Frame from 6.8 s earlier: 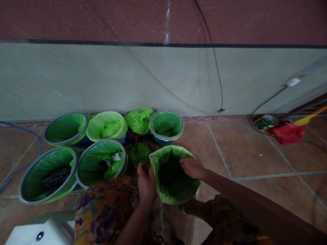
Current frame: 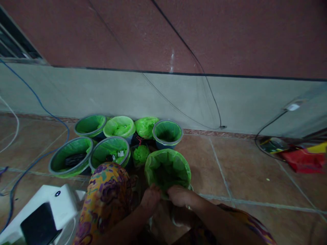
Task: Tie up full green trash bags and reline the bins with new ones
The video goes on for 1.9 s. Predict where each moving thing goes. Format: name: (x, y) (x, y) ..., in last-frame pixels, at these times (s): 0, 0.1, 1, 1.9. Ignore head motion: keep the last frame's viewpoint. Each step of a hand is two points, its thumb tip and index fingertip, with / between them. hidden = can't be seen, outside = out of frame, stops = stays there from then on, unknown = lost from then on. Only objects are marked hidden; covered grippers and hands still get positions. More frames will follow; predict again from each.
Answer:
right hand: (174, 201)/(173, 203) (175, 202)/(174, 203) (166, 187)/(169, 187) (168, 185)/(169, 184)

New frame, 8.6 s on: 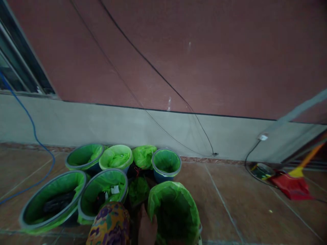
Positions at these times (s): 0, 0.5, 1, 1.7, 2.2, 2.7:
left hand: (151, 215)/(144, 204) (160, 232)/(162, 242) (158, 228)/(159, 234) outside (169, 243)/(172, 243) outside/(176, 236)

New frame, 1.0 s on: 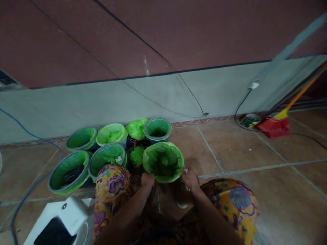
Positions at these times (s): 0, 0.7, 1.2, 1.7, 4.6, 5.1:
green trash bag lining a small bin: (163, 162) (160, 161) (159, 162) (160, 162) (156, 161) (156, 161)
left hand: (152, 175)/(154, 178) (165, 182)/(166, 181) (160, 181)/(163, 181) (165, 183)/(166, 177) (161, 181)/(163, 181) unknown

